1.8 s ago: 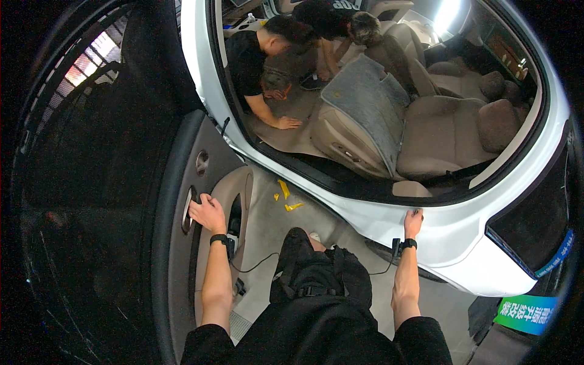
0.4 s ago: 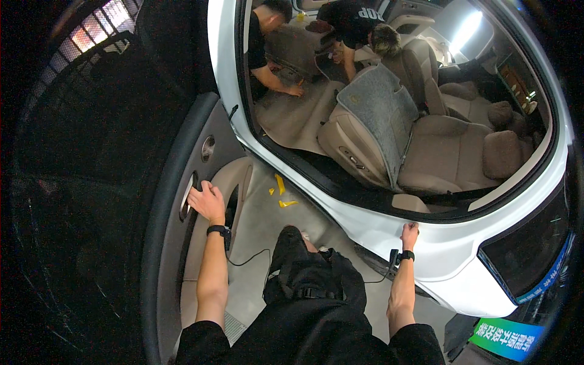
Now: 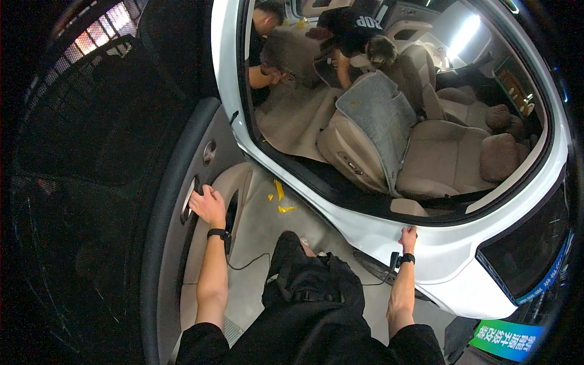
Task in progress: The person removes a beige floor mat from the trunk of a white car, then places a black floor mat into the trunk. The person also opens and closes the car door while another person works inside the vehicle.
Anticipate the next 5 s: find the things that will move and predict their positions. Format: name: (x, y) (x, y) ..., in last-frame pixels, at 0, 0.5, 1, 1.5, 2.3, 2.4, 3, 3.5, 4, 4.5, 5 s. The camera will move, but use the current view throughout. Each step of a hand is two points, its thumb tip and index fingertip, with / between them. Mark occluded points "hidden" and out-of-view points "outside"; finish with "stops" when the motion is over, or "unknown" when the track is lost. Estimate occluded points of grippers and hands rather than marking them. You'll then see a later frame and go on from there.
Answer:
car door with tinted window: (157, 190) (155, 185) (148, 191) (148, 188) (150, 185) (150, 186) (138, 182) hidden hidden hidden hidden
left hand: (211, 190)/(209, 190) (214, 192)/(211, 192) (218, 192)/(212, 192) (218, 198)/(213, 198) (215, 192)/(209, 189) (216, 194)/(210, 191) (211, 201)/(208, 200) (309, 205)/(305, 200) (322, 256)/(318, 256) (329, 299)/(326, 301) (399, 338)/(396, 333)
right hand: (405, 229)/(408, 230) (404, 227)/(408, 225) (406, 226)/(410, 225) (408, 224)/(411, 222) (406, 224)/(409, 224) (406, 224)/(409, 223) (400, 227)/(405, 226) (366, 216)/(382, 206) (395, 353)/(398, 348) unknown

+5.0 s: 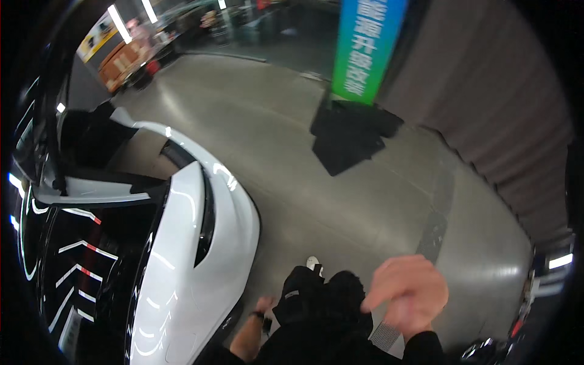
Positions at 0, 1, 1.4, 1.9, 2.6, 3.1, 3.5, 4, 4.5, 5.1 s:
left hand: (278, 297)/(275, 297) (273, 156)/(271, 159) (203, 166)/(191, 171) (209, 181)/(203, 198) (214, 180)/(206, 194) (208, 198)/(212, 209) (207, 201)/(213, 209) (196, 191)/(201, 202) (191, 188)/(191, 200) (187, 183)/(182, 194)
right hand: (379, 309)/(375, 297) (284, 82)/(281, 84) (252, 86)/(251, 89) (179, 122)/(175, 121) (171, 149)/(157, 158) (172, 153)/(157, 159) (172, 151)/(158, 159) (171, 152)/(158, 162) (170, 150)/(159, 162) (175, 153)/(172, 159)

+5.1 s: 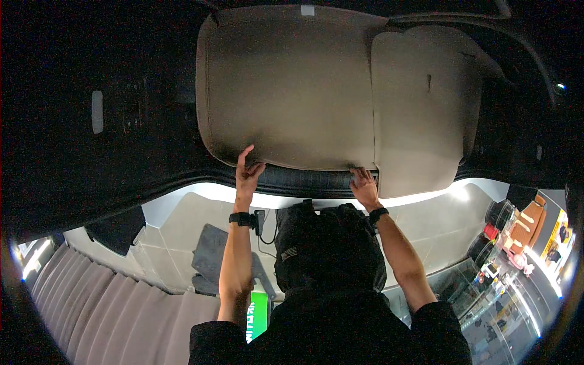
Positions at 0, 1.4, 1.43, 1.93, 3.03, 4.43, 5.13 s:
large beige trunk mat with white tag: (292, 91) (288, 80) (289, 80) (320, 72) (328, 96) (305, 100) (307, 96)
left hand: (262, 166)/(254, 148) (239, 143)/(230, 129) (244, 142)/(238, 128) (315, 119)/(314, 112) (334, 106)/(336, 92) (267, 102)/(243, 86) (264, 103)/(239, 83)
right hand: (353, 182)/(354, 170) (339, 163)/(337, 154) (337, 163)/(335, 154) (339, 169)/(339, 157) (320, 170)/(320, 158) (277, 108)/(266, 95) (239, 73)/(231, 59)

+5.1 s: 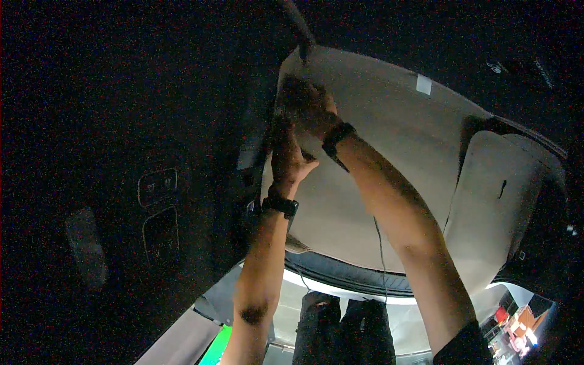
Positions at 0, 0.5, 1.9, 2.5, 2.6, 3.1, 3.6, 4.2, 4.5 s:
large beige trunk mat with white tag: (374, 160) (366, 161) (367, 181) (360, 176) (361, 174) (360, 176) (394, 193) (388, 185) (402, 202)
beige mat with slot: (485, 208) (485, 208) (485, 208) (485, 208) (485, 208) (485, 208) (485, 208) (485, 208) (479, 228)
left hand: (318, 157)/(292, 123) (320, 151)/(294, 116) (304, 206)/(287, 178) (301, 179)/(287, 149) (301, 175)/(286, 145) (305, 173)/(288, 143) (301, 162)/(289, 133) (328, 230)/(315, 195) (339, 253)/(330, 220)

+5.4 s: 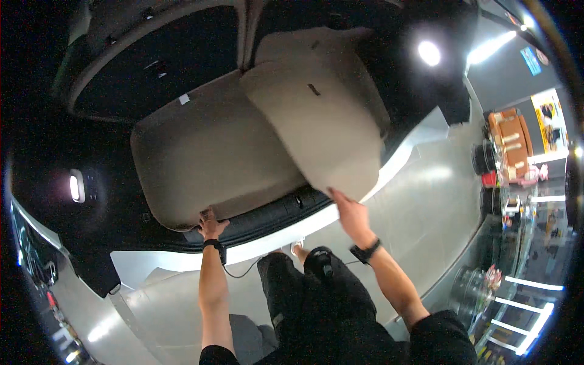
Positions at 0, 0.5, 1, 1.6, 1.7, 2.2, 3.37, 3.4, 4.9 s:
beige mat with slot: (321, 126) (277, 149) (256, 181) (259, 180) (260, 179) (281, 190) (279, 145) (280, 146) (257, 184)
left hand: (228, 225)/(209, 208) (240, 285)/(244, 284) (223, 247)/(219, 241) (230, 248)/(224, 242) (229, 240)/(224, 237) (220, 267)/(214, 258) (165, 221)/(160, 203) (164, 220)/(160, 202) (150, 255)/(142, 254)
right hand: (344, 201)/(335, 188) (244, 209)/(238, 193) (304, 221)/(302, 215) (330, 186)/(328, 186) (328, 178)/(325, 177) (377, 189)/(374, 179) (412, 162)/(410, 141) (409, 159)/(405, 139) (392, 151)/(395, 140)

